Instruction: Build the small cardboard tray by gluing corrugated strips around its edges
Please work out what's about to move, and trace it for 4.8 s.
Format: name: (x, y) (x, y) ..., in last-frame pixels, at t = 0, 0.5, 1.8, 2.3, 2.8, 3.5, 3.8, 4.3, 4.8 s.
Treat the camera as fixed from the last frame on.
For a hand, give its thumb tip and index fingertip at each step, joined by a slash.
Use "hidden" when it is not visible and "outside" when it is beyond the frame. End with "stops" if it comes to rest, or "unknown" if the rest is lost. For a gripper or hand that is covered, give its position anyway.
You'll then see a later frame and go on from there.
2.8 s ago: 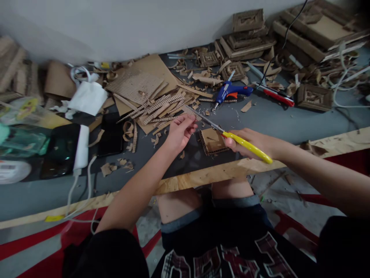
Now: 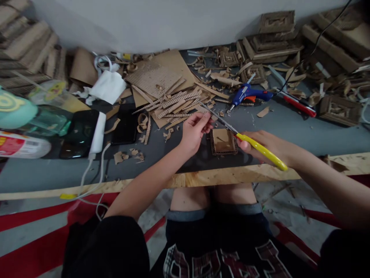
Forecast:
scissors with red and yellow handles: (240, 136) (243, 136) (244, 138) (242, 138) (240, 137) (241, 139) (239, 139) (237, 138) (261, 124)
left hand: (210, 112)/(207, 120) (210, 108)/(207, 120) (212, 108)/(209, 121) (211, 112)/(212, 122) (209, 107)/(208, 120) (208, 110)/(209, 120) (208, 105)/(208, 116) (213, 111)/(212, 122) (203, 103)/(199, 110)
right hand: (235, 144)/(244, 152) (238, 147)/(247, 152) (237, 147)/(249, 153) (235, 146)/(249, 154) (232, 146)/(248, 153) (231, 145)/(248, 155) (227, 145)/(245, 153) (228, 143)/(244, 152) (258, 137)/(270, 123)

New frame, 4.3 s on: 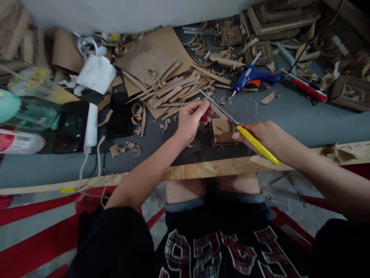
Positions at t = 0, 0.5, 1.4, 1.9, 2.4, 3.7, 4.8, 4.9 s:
scissors with red and yellow handles: (239, 127) (265, 112) (281, 117) stops
short corrugated cardboard strip: (206, 100) (206, 98) (217, 109) (219, 117) (216, 121) (219, 114) (220, 111) (221, 109)
left hand: (212, 98)/(211, 111) (201, 90)/(197, 98) (218, 110)/(217, 108) (214, 119)/(216, 119) (219, 131)/(218, 117) (214, 123)/(216, 115) (215, 119)/(216, 111) (215, 117)/(215, 109)
right hand: (229, 134)/(246, 143) (261, 126)/(275, 111) (224, 110)/(218, 110) (227, 115)/(221, 117) (224, 120)/(218, 121) (233, 109)/(223, 109) (232, 106)/(224, 98) (233, 104)/(225, 95)

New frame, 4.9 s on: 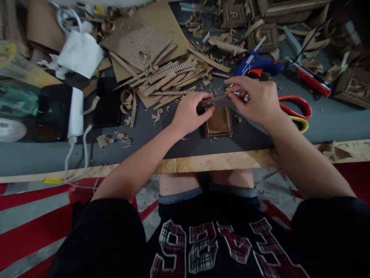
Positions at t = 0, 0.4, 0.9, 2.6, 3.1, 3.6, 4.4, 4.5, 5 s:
scissors with red and yellow handles: (284, 110) (284, 110) (272, 108) (247, 113) (280, 110) stops
short corrugated cardboard strip: (218, 100) (217, 104) (207, 95) (203, 90) (203, 91) (212, 99) (212, 105) (213, 103) (214, 100)
left hand: (211, 108)/(212, 99) (216, 104)/(215, 103) (212, 93)/(210, 99) (204, 86)/(207, 89) (203, 89)/(201, 80) (211, 105)/(212, 84) (212, 116)/(214, 99) (211, 114)/(214, 99) (206, 108)/(213, 98)
right hand: (231, 95)/(223, 84) (225, 100)/(216, 87) (289, 123)/(288, 108) (237, 125)/(252, 129) (283, 119)/(295, 104) (215, 96)/(209, 99) (219, 106)/(213, 108) (219, 104)/(213, 107) (221, 105)/(213, 98)

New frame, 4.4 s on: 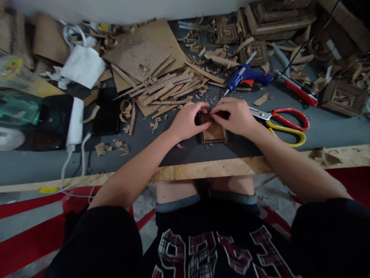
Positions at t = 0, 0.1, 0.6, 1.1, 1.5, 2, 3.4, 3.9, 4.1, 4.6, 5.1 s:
short corrugated cardboard strip: (208, 114) (208, 112) (209, 109) (209, 111) (208, 108) (206, 109) (206, 111) (209, 101) (212, 103) (211, 103) (198, 96)
small square cardboard tray: (214, 130) (213, 128) (210, 128) (207, 127) (204, 124) (203, 124) (203, 128) stops
left hand: (208, 124)/(210, 108) (207, 123)/(209, 108) (202, 117)/(208, 107) (201, 112)/(205, 111) (199, 109)/(205, 107) (197, 108)/(203, 108) (195, 109)/(198, 112) (199, 99)/(201, 100) (207, 105)/(207, 103) (214, 115)/(210, 110) (205, 104)/(199, 103)
right hand: (214, 115)/(209, 117) (214, 113)/(208, 115) (216, 113)/(208, 107) (217, 111)/(211, 110) (218, 109)/(209, 108) (217, 112)/(209, 112) (216, 112)/(212, 110) (220, 104)/(213, 101) (220, 104)/(212, 98) (219, 106)/(214, 99) (218, 106)/(214, 105)

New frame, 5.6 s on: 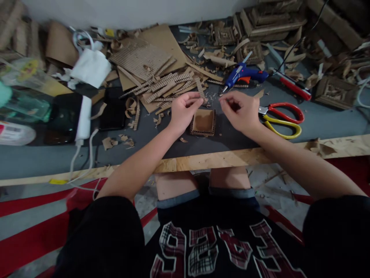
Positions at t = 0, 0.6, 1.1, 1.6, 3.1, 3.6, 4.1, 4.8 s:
scissors with red and yellow handles: (267, 113) (266, 114) (276, 107) (242, 125) (229, 122) stops
short corrugated cardboard strip: (200, 88) (199, 88) (193, 87) (191, 82) (195, 87) (196, 86) (196, 88) (192, 86)
left hand: (205, 99)/(200, 96) (206, 98)/(202, 96) (197, 89)/(193, 92) (197, 91)/(196, 93) (202, 90)/(198, 98) (202, 93)/(199, 98) (203, 92)/(200, 99) (197, 90)/(198, 102)
right hand: (221, 103)/(216, 104) (285, 128)/(277, 113) (263, 125)/(276, 120) (231, 134)/(239, 139) (228, 129)/(234, 138) unknown

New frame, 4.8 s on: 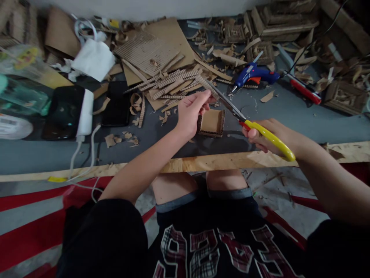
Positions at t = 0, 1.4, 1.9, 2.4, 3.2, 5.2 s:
scissors with red and yellow handles: (246, 122) (246, 121) (245, 122) (244, 123) (243, 125) (258, 124)
short corrugated cardboard strip: (205, 84) (205, 83) (205, 86) (206, 87) (208, 88) (208, 105)
left hand: (210, 88)/(210, 101) (210, 85)/(211, 99) (212, 87)/(211, 100) (213, 87)/(210, 101) (213, 87)/(212, 100) (212, 96)/(213, 97)
right hand: (245, 130)/(255, 141) (248, 129)/(255, 141) (242, 130)/(253, 142) (238, 131)/(252, 143) (235, 134)/(246, 144) (254, 132)/(254, 140)

